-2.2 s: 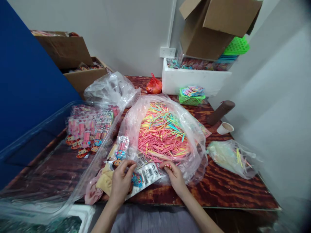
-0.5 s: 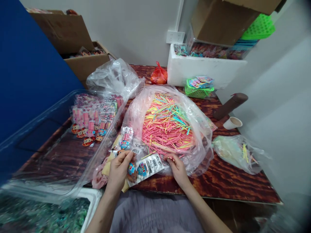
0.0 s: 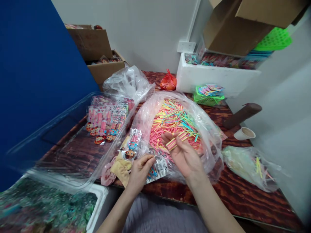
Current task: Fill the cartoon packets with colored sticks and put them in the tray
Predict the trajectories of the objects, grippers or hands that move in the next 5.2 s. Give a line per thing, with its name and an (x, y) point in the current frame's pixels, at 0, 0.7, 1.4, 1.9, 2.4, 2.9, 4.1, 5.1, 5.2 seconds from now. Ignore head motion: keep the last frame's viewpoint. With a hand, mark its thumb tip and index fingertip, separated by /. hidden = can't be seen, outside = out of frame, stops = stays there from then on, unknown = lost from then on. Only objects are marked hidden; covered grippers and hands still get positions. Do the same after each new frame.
cartoon packet: (153, 168) (153, 165) (131, 152) (138, 156) (148, 166) (147, 166) (134, 138) stops
bunch of colored sticks: (174, 142) (158, 157) hidden hidden hidden hidden hidden hidden hidden
left hand: (155, 158)/(157, 161) (153, 157)/(156, 154) (139, 153)/(136, 148) (144, 156)/(144, 153) (153, 161)/(153, 159) (151, 160)/(152, 159) (136, 136)/(135, 135) (138, 143)/(133, 132) (138, 146)/(135, 134)
right hand: (177, 136)/(174, 136) (163, 149)/(161, 143) (229, 136)/(234, 121) (176, 150)/(173, 151) (164, 148)/(164, 143) (152, 150)/(151, 151) (190, 146)/(188, 139) (171, 144)/(169, 140) (170, 143)/(168, 140)

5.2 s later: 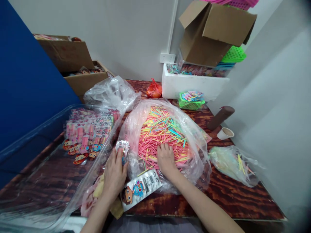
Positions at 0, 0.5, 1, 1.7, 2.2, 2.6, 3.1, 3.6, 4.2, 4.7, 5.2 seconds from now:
cartoon packet: (140, 190) (140, 190) (140, 190) (140, 190) (140, 190) (140, 190) (140, 190) (140, 190) (143, 186) (145, 184) (142, 184)
bunch of pink sticks: hidden hidden hidden (159, 148) (164, 153) (172, 154) (180, 159) (166, 172) stops
left hand: (126, 161)/(121, 148) (151, 154)/(143, 130) (175, 190)/(179, 169) (144, 180)/(148, 172) (143, 179)/(146, 172) (157, 172)/(159, 169) (151, 161)/(157, 155) (163, 182)/(164, 164) (147, 177)/(145, 170) (145, 170)/(144, 176) (139, 168)/(139, 174)
right hand: (160, 152)/(158, 149) (156, 152)/(153, 150) (157, 148)/(157, 150) (159, 151)/(161, 153) (162, 156)/(163, 160) (167, 155)/(167, 156) (177, 157)/(176, 157) (164, 173)/(160, 173) (163, 168)/(159, 169) (163, 171)/(159, 171) (162, 172)/(158, 171)

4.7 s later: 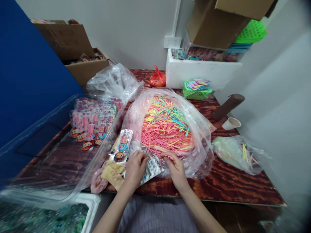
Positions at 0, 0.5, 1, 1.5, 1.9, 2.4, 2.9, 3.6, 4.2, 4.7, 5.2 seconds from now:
cartoon packet: (147, 167) (144, 167) (138, 167) (137, 165) (135, 165) (124, 170) (122, 168) (124, 143) (124, 138) hidden hidden
bunch of pink sticks: (168, 157) (167, 158) (166, 156) (158, 140) (149, 150) hidden hidden hidden hidden hidden hidden
left hand: (147, 156)/(146, 162) (141, 154)/(142, 160) (138, 153)/(140, 154) (143, 154)/(146, 159) (140, 155)/(144, 156) (126, 158)/(130, 156) (130, 155)/(134, 157) (120, 138)/(123, 137) (121, 134)/(121, 134) unknown
right hand: (165, 157)/(160, 157) (164, 158)/(160, 157) (165, 155)/(162, 154) (159, 133)/(157, 134) (149, 149)/(150, 138) (134, 159)/(128, 161) (135, 159)/(130, 158) (162, 147)/(158, 145) (163, 149)/(160, 148) (163, 149)/(161, 148) (169, 145)/(164, 144)

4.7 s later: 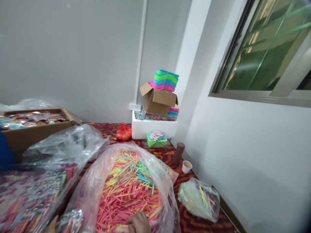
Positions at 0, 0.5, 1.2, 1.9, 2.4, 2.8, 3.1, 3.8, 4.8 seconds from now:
bunch of pink sticks: hidden hidden hidden (132, 197) (134, 203) outside outside outside outside
right hand: (129, 227)/(126, 227) (136, 217)/(130, 219) (127, 217)/(125, 217) (131, 204)/(132, 209) (130, 209)/(134, 210) outside outside outside outside

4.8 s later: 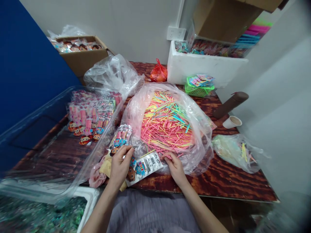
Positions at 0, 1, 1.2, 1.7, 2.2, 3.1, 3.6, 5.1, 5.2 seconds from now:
cartoon packet: (133, 164) (134, 165) (137, 165) (138, 163) (122, 151) (121, 139) stops
bunch of pink sticks: (167, 157) (168, 155) (174, 140) (148, 148) hidden hidden hidden hidden hidden
left hand: (133, 150)/(134, 150) (135, 152)/(137, 153) (140, 154)/(143, 155) (141, 154)/(145, 154) (122, 145)/(123, 143) (122, 140)/(121, 132) (139, 147)/(139, 138) (146, 164)/(148, 155) (146, 164)/(148, 155)
right hand: (165, 157)/(162, 160) (167, 153)/(165, 155) (171, 138)/(168, 139) (147, 147)/(146, 140) (157, 145)/(153, 144) (177, 140)/(175, 140) (164, 151)/(167, 156) (165, 147)/(163, 149) (164, 147)/(164, 149)

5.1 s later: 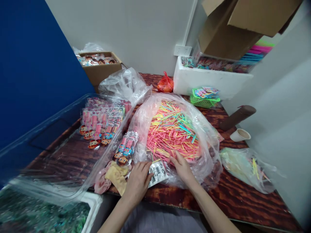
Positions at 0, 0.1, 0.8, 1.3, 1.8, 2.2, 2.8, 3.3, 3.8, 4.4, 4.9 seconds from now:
cartoon packet: (152, 174) (152, 174) (158, 172) (155, 174) (153, 172) (151, 171) (155, 171) (158, 167) (152, 172) (141, 182) (125, 188)
bunch of pink and yellow sticks: (173, 156) (172, 157) (173, 167) (174, 167) (174, 167) (173, 168) (174, 169) (173, 168) (174, 167) (162, 151) (154, 156)
left hand: (152, 172)/(153, 163) (152, 172)/(153, 163) (155, 171)/(152, 163) (147, 163)/(146, 166) (144, 160)/(144, 163) (142, 158)/(141, 163) (146, 162)/(143, 164) (145, 161)/(143, 163) (142, 162)/(142, 163) (150, 166)/(152, 172) (148, 163)/(153, 159)
right hand: (171, 157)/(169, 158) (171, 156)/(171, 159) (171, 166)/(168, 166) (171, 165)/(168, 168) (171, 166)/(168, 168) (171, 166)/(167, 168) (171, 167)/(166, 167) (171, 167)/(166, 166) (172, 165)/(168, 165) (163, 142)/(160, 146) (156, 152)/(153, 146)

